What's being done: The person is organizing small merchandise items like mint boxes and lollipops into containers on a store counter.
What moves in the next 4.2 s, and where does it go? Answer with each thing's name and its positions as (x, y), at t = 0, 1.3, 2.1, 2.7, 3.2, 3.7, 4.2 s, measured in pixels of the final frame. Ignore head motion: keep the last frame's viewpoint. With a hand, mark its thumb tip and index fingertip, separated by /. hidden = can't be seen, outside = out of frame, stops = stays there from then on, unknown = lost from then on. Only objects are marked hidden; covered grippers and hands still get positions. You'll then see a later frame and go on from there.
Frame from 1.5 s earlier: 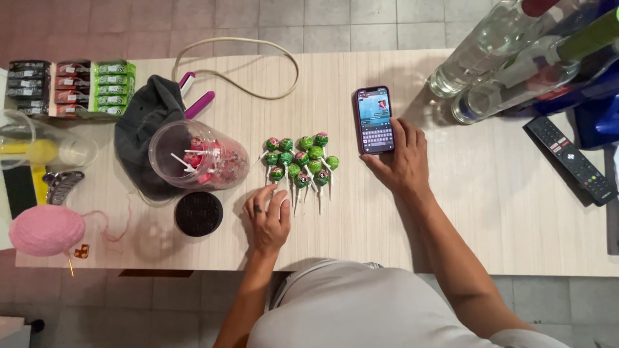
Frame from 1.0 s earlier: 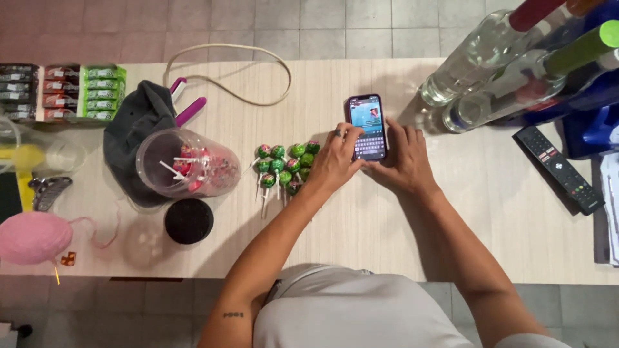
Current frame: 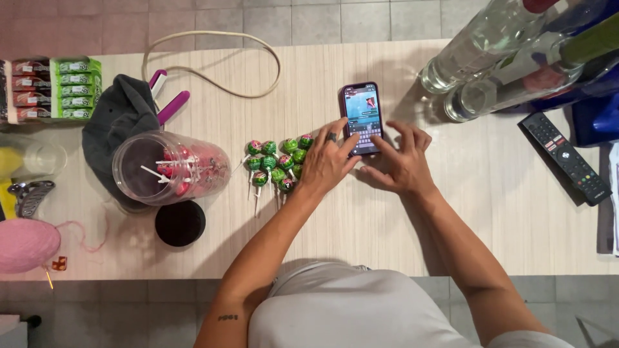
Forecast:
right hand: (360, 170)/(371, 137) (363, 169)/(371, 147) (361, 163)/(370, 132) (362, 168)/(367, 144) (366, 160)/(373, 135) (364, 154)/(378, 122) (363, 157)/(374, 123)

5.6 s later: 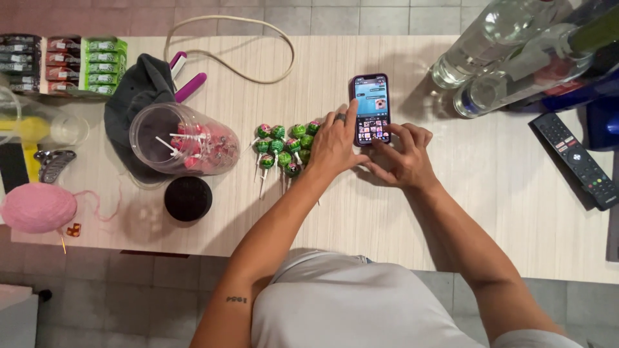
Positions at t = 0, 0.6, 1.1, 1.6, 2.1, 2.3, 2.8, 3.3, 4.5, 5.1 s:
light green lollipop: hidden hidden (324, 158) (323, 156) (351, 158) (318, 160) (128, 183) hidden hidden hidden
green and pink lollipop: (313, 129) (313, 129) (313, 129) (313, 129) (313, 129) (313, 129) (313, 129) (313, 129) (317, 131) (211, 129)
green and pink lollipop: (263, 131) (263, 131) (263, 131) (263, 131) (263, 131) (263, 131) hidden hidden hidden (251, 114)
left hand: (365, 162)/(355, 101) (347, 163)/(332, 104) (270, 164)/(276, 155) (304, 142)/(294, 120) (210, 177)/(200, 169) (119, 173)/(114, 166) (157, 167)/(158, 163) (156, 184)/(134, 168) (278, 149)/(283, 137) (262, 125)/(261, 129)
right hand: (365, 165)/(374, 145) (363, 168)/(372, 151) (359, 162)/(359, 146) (326, 159)/(318, 147) (351, 165)/(348, 146) (320, 167)/(322, 140) (144, 176)/(124, 168) (164, 164)/(171, 171) (311, 137)/(310, 126) (214, 138)/(210, 119)

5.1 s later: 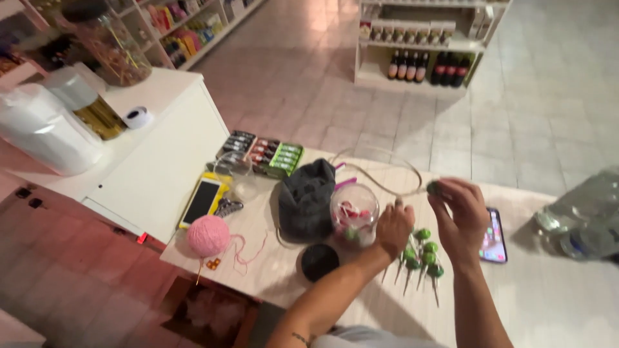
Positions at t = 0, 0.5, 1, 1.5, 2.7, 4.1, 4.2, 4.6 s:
green and pink lollipop: (433, 189) (365, 195) hidden hidden hidden hidden hidden hidden
green and pink lollipop: (399, 205) (344, 204) hidden hidden hidden hidden hidden hidden
pair of green lollipops: hidden hidden (414, 233) (419, 233) (395, 183) hidden hidden hidden
light green lollipop: hidden hidden hidden hidden hidden (430, 245) (431, 248) (425, 232)
left hand: (407, 214)/(406, 216) (346, 206)/(346, 193) (379, 217)/(377, 216) (405, 233)/(408, 216) (357, 200)/(359, 178) (392, 236)/(403, 231) (391, 242)/(405, 235) (395, 238)/(398, 237)
right hand: (430, 195)/(440, 182) (364, 202)/(360, 190) (412, 204)/(407, 200) (416, 244)/(411, 223) (388, 182)/(377, 177) (432, 245)/(425, 234) (437, 250)/(428, 239) (424, 230)/(420, 223)

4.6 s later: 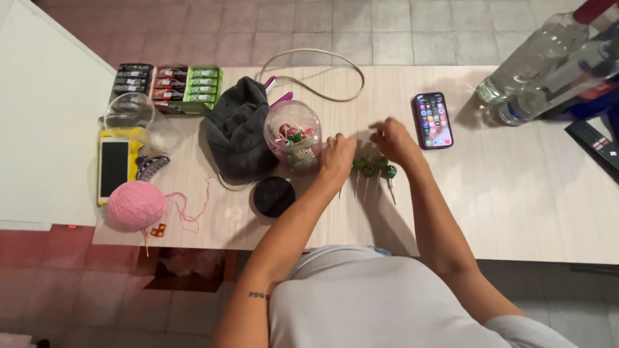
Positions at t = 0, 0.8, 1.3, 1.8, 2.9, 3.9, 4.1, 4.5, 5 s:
dark green lollipop: (341, 166) (280, 120) (306, 126) (279, 126) hidden hidden hidden hidden hidden
pair of green lollipops: (386, 169) (386, 169) (386, 169) (382, 144) hidden hidden hidden hidden hidden
green and pink lollipop: (359, 165) (359, 165) (359, 165) (359, 165) (359, 165) (350, 169) (339, 161) (294, 126) hidden
pair of green lollipops: (370, 168) (370, 168) (370, 168) (370, 168) (370, 168) (367, 169) (377, 167) (379, 121) (313, 101)
left hand: (346, 151)/(349, 149) (293, 126)/(286, 116) (310, 122)/(303, 123) (291, 131)/(290, 124) (280, 126)/(280, 117) (347, 180)/(347, 168) (346, 172)/(350, 166) (286, 126)/(287, 114) (283, 136)/(281, 137)
right hand: (373, 136)/(369, 130) (304, 132)/(306, 132) (385, 164)/(380, 146) (378, 151)/(368, 138) (324, 116)/(322, 115) (365, 178)/(359, 165) (375, 176)/(367, 164) (369, 122)/(372, 110) (305, 103)/(288, 101)

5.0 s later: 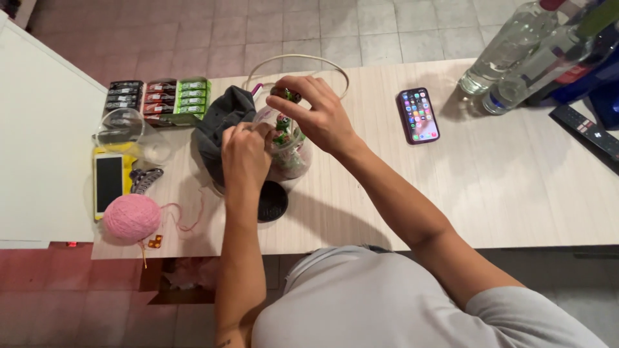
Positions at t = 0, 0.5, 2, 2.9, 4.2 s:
clear plastic lollipop jar: (287, 147) (287, 147) (291, 180) (304, 187) (299, 189)
black round jar lid: (272, 202) (272, 202) (275, 175) (290, 179) (287, 180)
pair of green lollipops: (287, 96) (260, 116) hidden hidden hidden
left hand: (270, 136)/(268, 137) (255, 137)/(254, 109) (298, 188)/(277, 140) (318, 195)/(312, 160) (302, 202)/(305, 170)
right hand: (284, 100)/(268, 100) (264, 123)/(261, 123) (294, 205)/(299, 139) (300, 209)/(311, 158) (290, 220)/(306, 163)

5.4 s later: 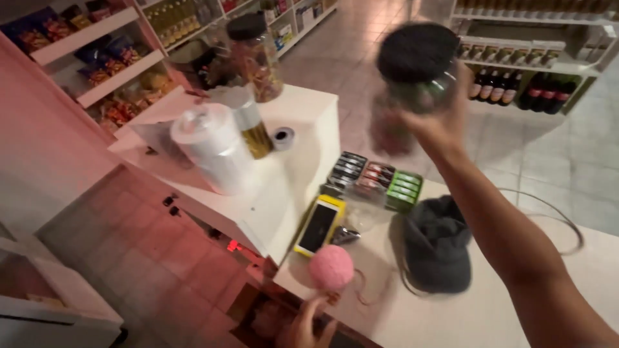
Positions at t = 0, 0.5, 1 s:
clear plastic lollipop jar: (411, 97) (287, 68) (289, 66)
black round jar lid: (418, 52) (284, 31) (286, 31)
right hand: (392, 119)/(441, 63) (277, 74)/(314, 41) (397, 116)/(408, 63)

